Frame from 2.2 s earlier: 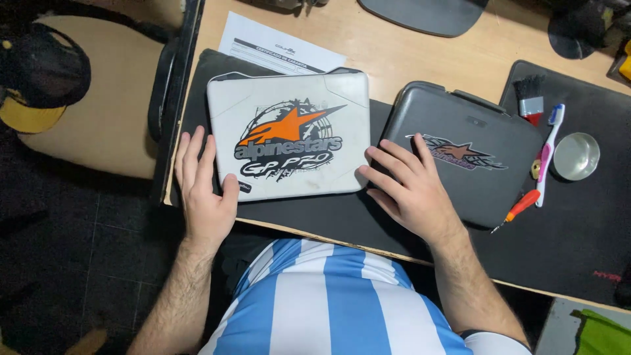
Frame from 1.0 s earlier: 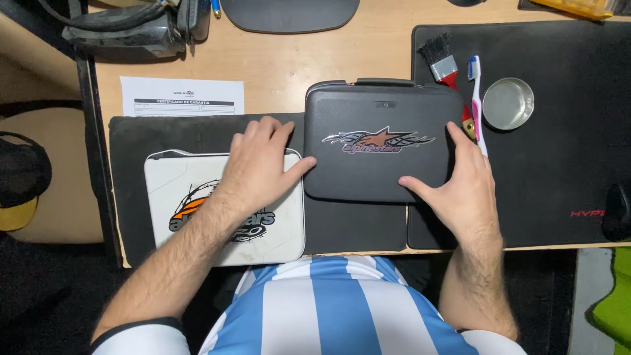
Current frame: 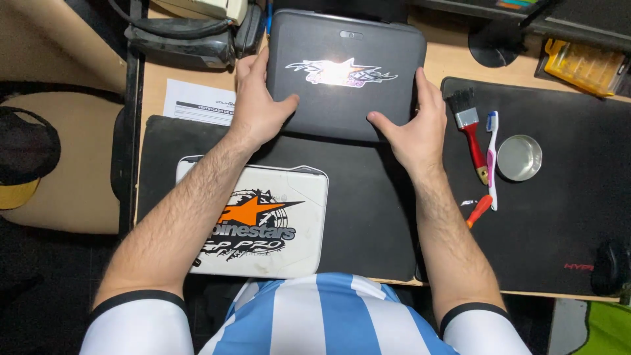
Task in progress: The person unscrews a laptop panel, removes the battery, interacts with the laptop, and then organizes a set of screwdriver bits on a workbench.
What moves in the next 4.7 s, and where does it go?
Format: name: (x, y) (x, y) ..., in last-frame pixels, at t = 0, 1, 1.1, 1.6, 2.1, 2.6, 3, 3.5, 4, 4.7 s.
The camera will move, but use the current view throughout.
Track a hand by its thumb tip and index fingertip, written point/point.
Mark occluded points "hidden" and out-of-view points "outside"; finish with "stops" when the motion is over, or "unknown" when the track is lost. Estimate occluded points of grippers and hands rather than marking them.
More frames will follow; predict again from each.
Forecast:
white laptop with Alpinestars GP Pro sticker: (251, 219) (251, 219) (251, 219) (255, 219) (328, 191) (329, 176) (324, 176) stops
red-orange screwdriver handle: (479, 210) (479, 210) (479, 210) (479, 210) (479, 210) (479, 210) (479, 210) (483, 213) (488, 212) (516, 212)
left hand: (297, 98)/(267, 48) (271, 134)/(252, 87) (229, 152)/(217, 117) (136, 227)/(188, 172) (200, 187)/(259, 133) (210, 167)/(260, 118) (323, 209)/(311, 219) (396, 241)/(396, 230) (390, 237)/(397, 230) (460, 212)/(463, 201)
right hand: (372, 116)/(421, 70) (360, 142)/(395, 98) (355, 173)/(378, 134) (316, 233)/(330, 187) (412, 198)/(412, 163) (413, 178)/(412, 147) (401, 202)/(409, 205) (470, 226)/(494, 223) (483, 228)/(494, 225) (515, 226)/(527, 223)

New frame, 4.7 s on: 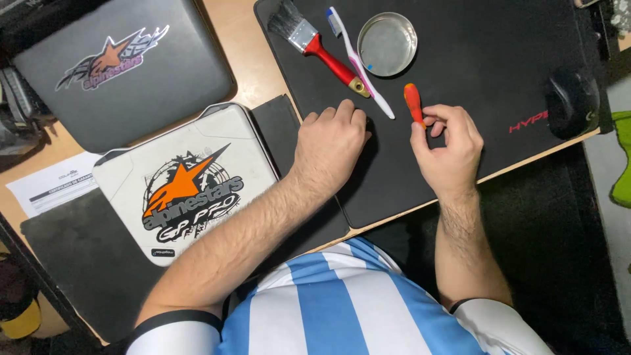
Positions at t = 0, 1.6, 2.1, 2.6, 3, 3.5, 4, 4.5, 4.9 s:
yellow screwdriver bit case with clear lid: hidden hidden hidden hidden outside (274, 172) (278, 180) (282, 155) (230, 175)
left hand: (360, 137)/(352, 126) (379, 52)/(348, 64) (320, 201)/(318, 198) (302, 208)/(282, 192) (293, 205)/(277, 189) (286, 191)/(271, 178) (322, 201)/(298, 121) (311, 188)/(302, 109) (323, 257)/(317, 249)
right hand: (420, 120)/(427, 112) (414, 112)/(428, 94) unknown

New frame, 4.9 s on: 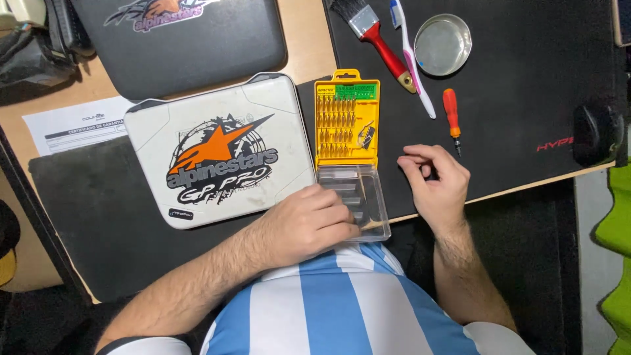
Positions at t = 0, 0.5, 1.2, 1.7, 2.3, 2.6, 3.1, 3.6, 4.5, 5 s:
small metal screwdriver bit: (460, 153) (460, 153) (460, 153) (460, 153) (460, 153) (460, 153) (460, 153) (460, 153) (460, 153) (403, 150)
small flat black and silver piece: (366, 136) (366, 136) (364, 138) (398, 106) (440, 42) stops
left hand: (359, 239)/(351, 231) (354, 234)/(340, 230) (338, 171)/(341, 91) (337, 168)/(342, 92) (337, 169)/(342, 93) (338, 167)/(341, 93) (334, 172)/(340, 91) (332, 169)/(336, 88) (334, 167)/(335, 90) (336, 149)/(334, 89)
right hand: (400, 156)/(403, 152) (380, 144)/(376, 126) (367, 144)/(370, 129) (387, 108)/(393, 103) (371, 128)/(373, 119) (354, 138)/(363, 127) (366, 134)/(370, 132) (368, 145)/(365, 133) (446, 43)/(443, 33) (441, 120)/(453, 99)

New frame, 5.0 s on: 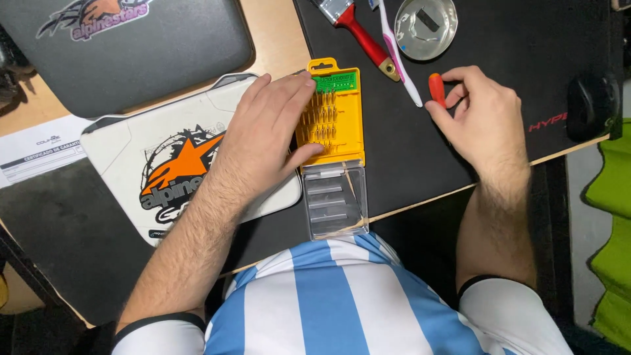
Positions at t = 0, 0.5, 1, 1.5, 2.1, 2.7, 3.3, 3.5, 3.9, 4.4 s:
red-orange screwdriver handle: (438, 94) (380, 147) (342, 157) (374, 141) (360, 125) (358, 127) (360, 118) stops
small metal screwdriver bit: (391, 143) (332, 145) (327, 141) (319, 132) hidden hidden (341, 154) (343, 158) (345, 151) (317, 129)
left hand: (321, 150)/(313, 86) (341, 165)/(342, 137) (321, 142)/(330, 136) (318, 134)/(318, 130) (344, 177)/(341, 173) (339, 160)/(344, 158) (333, 156)/(339, 156) (335, 160)/(339, 162) (325, 172)/(319, 167) (313, 166)/(311, 161)
right hand: (432, 107)/(444, 83) (375, 149)/(403, 132) (338, 165)/(348, 157) (369, 128)/(375, 98) (354, 111)/(351, 81) (352, 118)/(340, 100) (339, 149)/(336, 151) (342, 150)/(343, 153) (348, 140)/(345, 146) (312, 122)/(319, 122)

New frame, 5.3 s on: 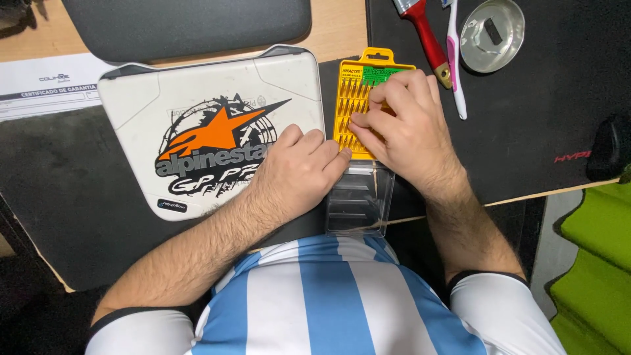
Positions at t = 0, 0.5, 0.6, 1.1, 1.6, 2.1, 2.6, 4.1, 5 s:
yellow screwdriver bit case with clear lid: (372, 108) (372, 108) (372, 109) (375, 108) (374, 111) (376, 125) (380, 152) (382, 139) (488, 118)
red-orange screwdriver handle: (390, 117) (390, 117) (390, 117) (390, 117) (390, 117) (390, 117) (392, 143) (388, 139) hidden
left hand: (345, 157)/(343, 153) (347, 157)/(342, 154) (347, 157)/(342, 153) (350, 158)/(346, 154) (349, 166)/(350, 157) (361, 187)/(352, 171) (362, 201)/(361, 135) (349, 184)/(368, 97) (451, 203)/(488, 107)
right hand: (351, 117)/(361, 123) (354, 117)/(361, 123) (355, 119)/(360, 123) (412, 160)/(401, 165) (399, 201)/(393, 204) (402, 211)/(405, 220) (412, 171)/(422, 159) (404, 148)/(408, 116) (458, 164)/(531, 111)

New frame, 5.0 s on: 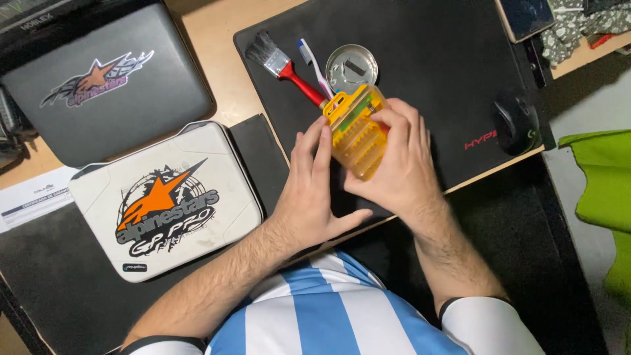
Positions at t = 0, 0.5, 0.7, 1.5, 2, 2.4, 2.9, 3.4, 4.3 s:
yellow screwdriver bit case with clear lid: (359, 131) outside outside outside stops
left hand: (364, 208)/(329, 124) (357, 184)/(346, 141) (355, 181)/(347, 142) (349, 173)/(349, 168) (352, 195)/(338, 204) (273, 285)/(254, 281) (185, 272)/(164, 291) (190, 261)/(130, 239) (188, 257)/(131, 235)
right hand: (356, 174)/(375, 117) (391, 23)/outside (387, 10)/outside (399, 71)/(399, 75) (370, 143)/(367, 139) (333, 188)/(346, 204) (279, 215)/(303, 226) (280, 216)/(298, 227) (285, 216)/(298, 225)

